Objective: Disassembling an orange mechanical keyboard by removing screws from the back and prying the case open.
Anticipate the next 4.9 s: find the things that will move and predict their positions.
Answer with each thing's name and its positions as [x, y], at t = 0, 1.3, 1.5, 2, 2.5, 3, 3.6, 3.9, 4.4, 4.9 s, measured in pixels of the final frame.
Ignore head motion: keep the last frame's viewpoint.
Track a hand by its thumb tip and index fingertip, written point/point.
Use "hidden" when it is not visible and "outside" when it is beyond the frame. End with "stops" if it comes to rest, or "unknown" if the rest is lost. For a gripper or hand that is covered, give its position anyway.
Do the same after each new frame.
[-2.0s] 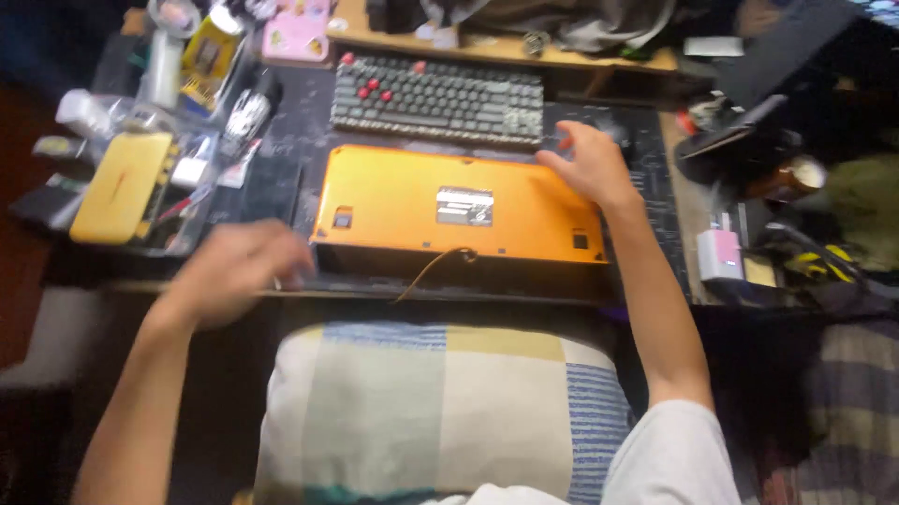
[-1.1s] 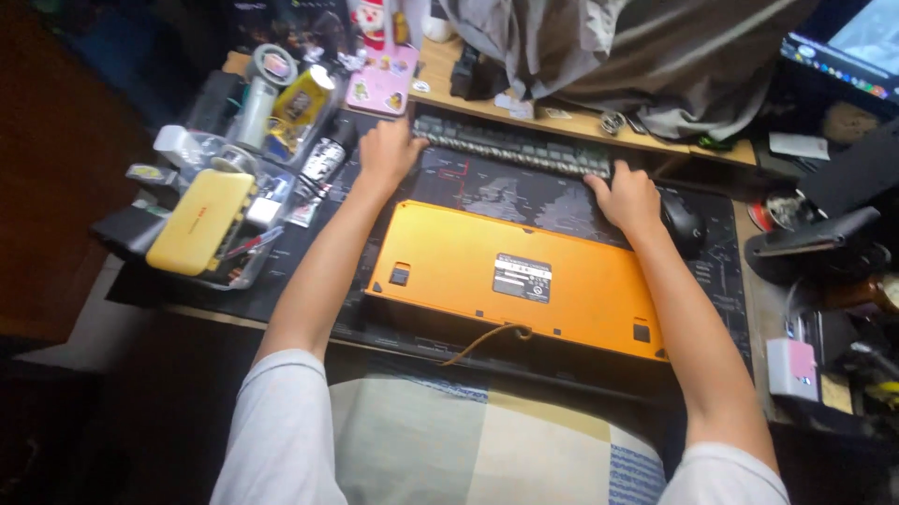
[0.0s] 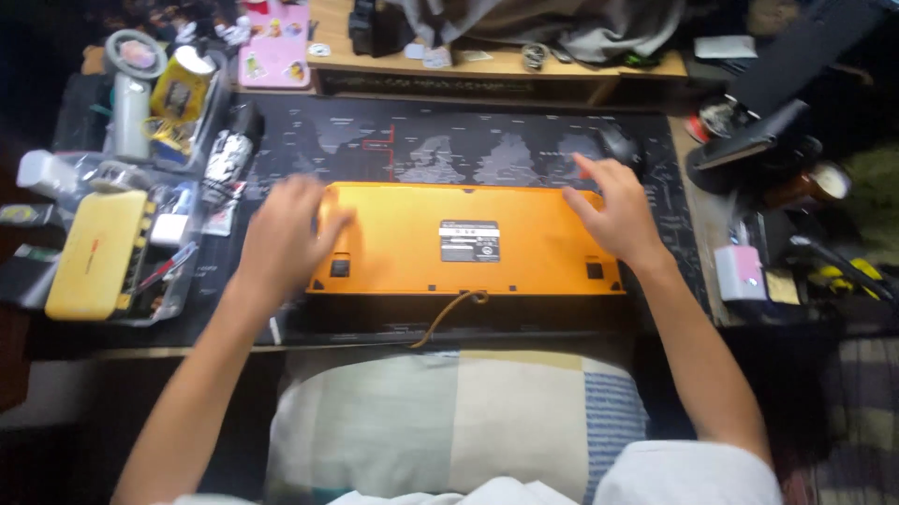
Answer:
orange keyboard: [468, 240] [468, 240] [468, 240] [469, 244] [454, 202] [462, 232] [470, 281] [452, 296] [467, 272] [458, 254]
patchwork pillow: [458, 424] [458, 424] [458, 424] [454, 447] [426, 457] [429, 456] [455, 446] stops
left hand: [346, 215]/[334, 199] [388, 347]/[386, 335] [366, 390]/[363, 391] [377, 388]/[344, 386] [339, 482]/[310, 467] [321, 450]/[305, 440] [478, 359]/[412, 281] [441, 318]/[400, 237] [442, 253]/[449, 194] [439, 199]/[460, 164]
right hand: [568, 186]/[575, 154] [611, 158]/[634, 117] [558, 279]/[586, 220] [495, 325]/[439, 215] [457, 265]/[435, 189] [426, 289]/[452, 213] [493, 286]/[521, 245] [474, 363]/[510, 291] [448, 363]/[444, 317] [419, 338]/[430, 255]

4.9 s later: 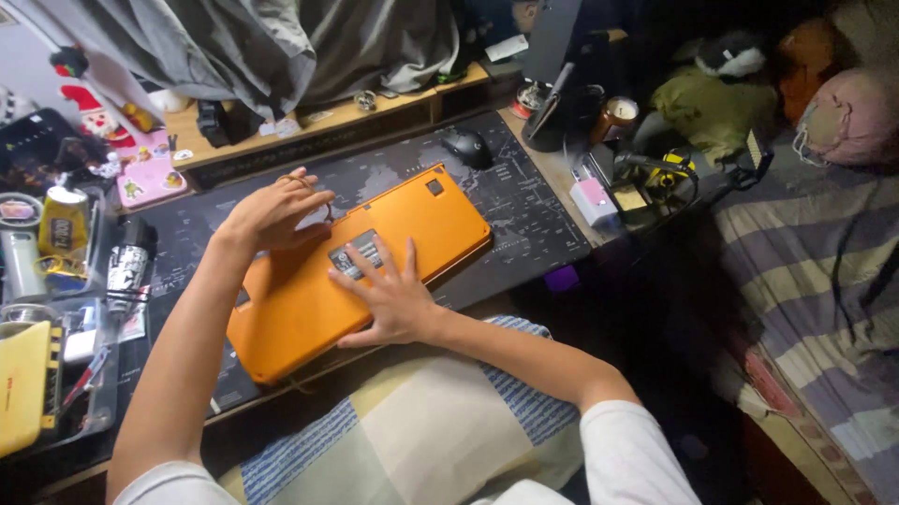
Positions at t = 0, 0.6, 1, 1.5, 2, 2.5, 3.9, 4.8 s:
orange keyboard: [360, 267] [358, 226] [357, 228] [361, 228] [354, 232] [353, 236] [363, 233] [351, 217]
black computer mouse: [468, 147] [468, 147] [460, 138] [462, 134] [474, 140] [474, 137] [476, 130] [470, 114]
left hand: [328, 228]/[335, 193] [335, 195]/[337, 149] [283, 236]/[278, 207] [269, 253]/[251, 230] [252, 247]/[236, 225] [230, 217]/[227, 216] [224, 234]/[225, 217] [216, 230]/[225, 206]
right hand: [344, 346]/[327, 271] [352, 259]/[352, 224] [448, 152]/[455, 115] [450, 136]/[449, 117] [461, 144]/[462, 127] [467, 144]/[467, 118] [469, 133]/[471, 107] [445, 137]/[442, 134]

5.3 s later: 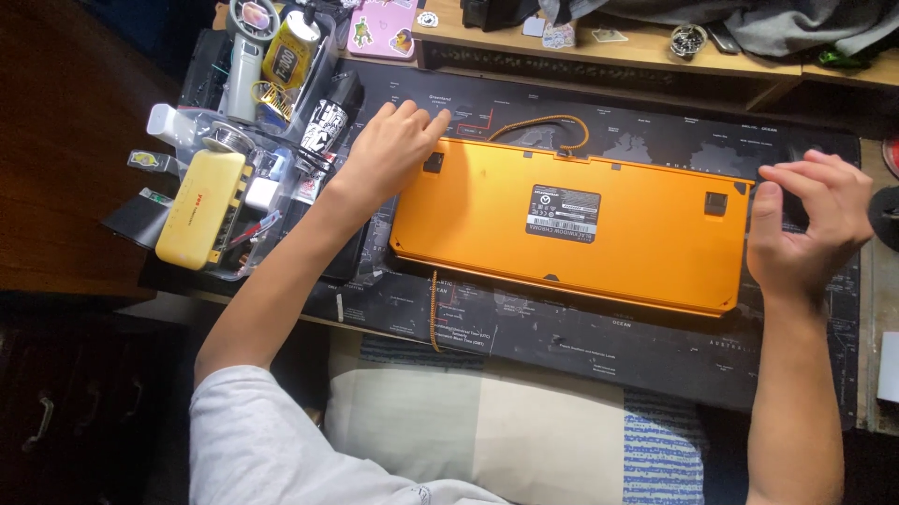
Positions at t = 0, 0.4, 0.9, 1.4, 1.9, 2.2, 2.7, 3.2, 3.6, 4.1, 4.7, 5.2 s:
black computer mouse: [886, 217] [886, 217] [886, 217] [841, 180] [853, 275] outside [885, 265] [889, 255] [885, 266] [872, 268] stops
black tool case with stickers: hidden hidden hidden hidden hidden hidden hidden [822, 100] [854, 127] [681, 126] [501, 102] [385, 94]
left hand: [411, 139]/[444, 111] [408, 136]/[448, 103] [410, 145]/[434, 125] [421, 143]/[440, 120] [737, 172]/[788, 151] [791, 152]/[826, 103] [820, 106]/[820, 90] [807, 105]/[817, 85] [808, 150]/[848, 137] [633, 143]/[667, 134] [502, 114]/[525, 99] [446, 90]/[449, 73]
right hand: [773, 180]/[764, 172] [770, 180]/[758, 174] outside [782, 185]/[868, 119] [797, 284]/[846, 251] [834, 291]/[882, 267] [829, 277]/[881, 247] [834, 267]/[893, 234] [830, 268]/[894, 238] [733, 190]/[792, 132] [569, 149]/[569, 92] [547, 159]/[535, 121]

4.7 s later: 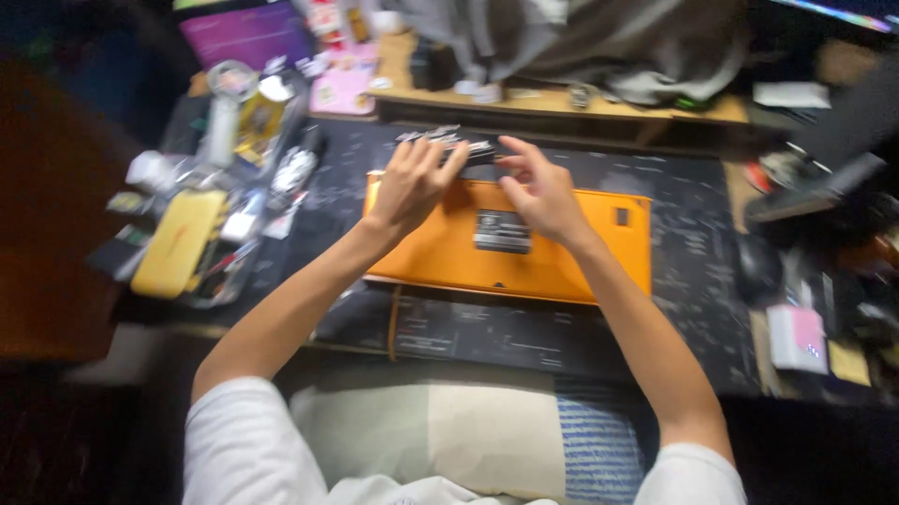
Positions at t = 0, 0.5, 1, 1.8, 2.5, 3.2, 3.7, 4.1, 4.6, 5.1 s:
black tool case with stickers: [447, 149] [349, 148] [363, 151] [371, 144] [371, 143] [365, 143] [352, 132] [364, 131] [365, 129] [359, 124]
left hand: [448, 158]/[466, 146] [402, 142]/[404, 129] [413, 126]/[417, 103] [369, 156]/[375, 137] [349, 161]/[354, 151] [356, 168]/[358, 161] [320, 114]/[304, 108] [342, 141]/[348, 134] [341, 128]/[344, 118] [349, 109]/[363, 97]
right hand: [505, 184]/[501, 140] [489, 193]/[476, 163] [429, 165]/[419, 134] [419, 156]/[410, 143] [400, 166]/[400, 154] [392, 163]/[389, 154] [386, 97]/[384, 90] [390, 77]/[393, 84] [385, 88]/[391, 93] [386, 124]/[376, 105]

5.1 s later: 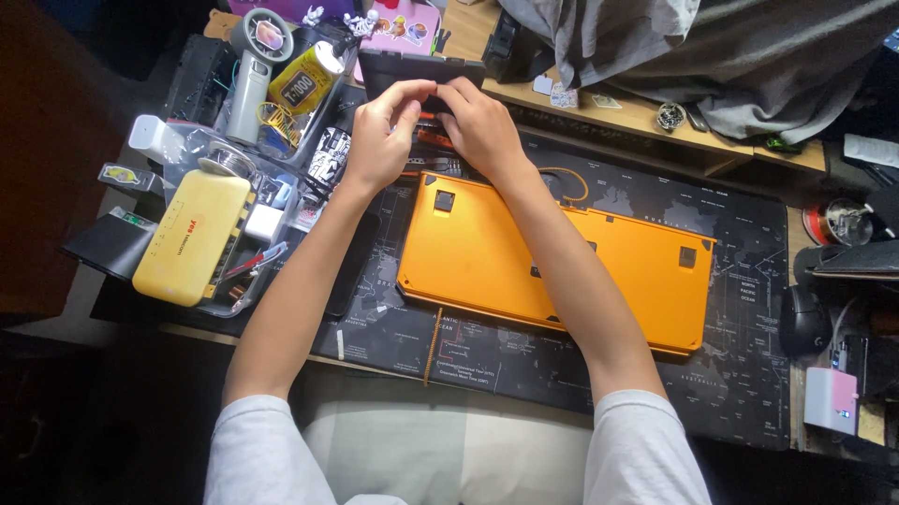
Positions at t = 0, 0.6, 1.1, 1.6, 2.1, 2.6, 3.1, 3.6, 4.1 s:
orange and black screwdriver: [427, 116] [423, 112] [425, 86] [444, 80] [448, 127] [450, 139] [469, 96] [469, 109] [495, 93]
orange bit holder: [435, 139] [435, 139] [435, 139] [442, 138] [427, 124] [411, 109] [423, 128] [441, 146] [441, 146]
blue bit holder: [418, 155] [418, 155] [418, 155] [418, 155] [418, 155] [418, 155] [439, 87] [428, 107] [436, 103]
left hand: [417, 101]/[434, 87] [399, 109]/[403, 108] [430, 125]/[407, 124] [427, 118]/[414, 122] [387, 103]/[382, 102] [384, 90]/[376, 43] [402, 107]/[406, 85] [415, 124]/[422, 108] [417, 103]/[421, 94]
right hand: [443, 115]/[436, 91] [445, 124]/[437, 104] [451, 102]/[440, 81] [459, 102]/[449, 83] [457, 136]/[454, 128] [463, 147]/[469, 148] [472, 101]/[469, 96] [457, 107]/[449, 91] [442, 110]/[453, 91]

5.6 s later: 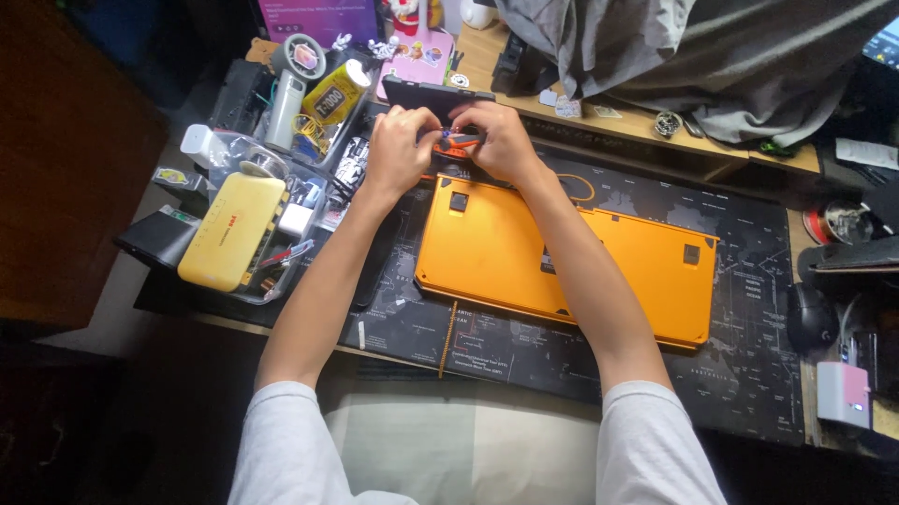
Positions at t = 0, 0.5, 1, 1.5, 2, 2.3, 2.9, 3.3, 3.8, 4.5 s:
orange and black screwdriver: [465, 142] [464, 131] [477, 118] [478, 115] [480, 114] [480, 114] [467, 125] [464, 123] [458, 126] [455, 123]
left hand: [440, 134]/[439, 131] [429, 119]/[428, 122] [430, 113]/[438, 106] [443, 126]/[450, 123] [450, 134]/[451, 129] [453, 133]/[452, 129] [452, 131]/[445, 138] [449, 125]/[442, 133] [443, 126]/[442, 124] [437, 121]/[437, 120]

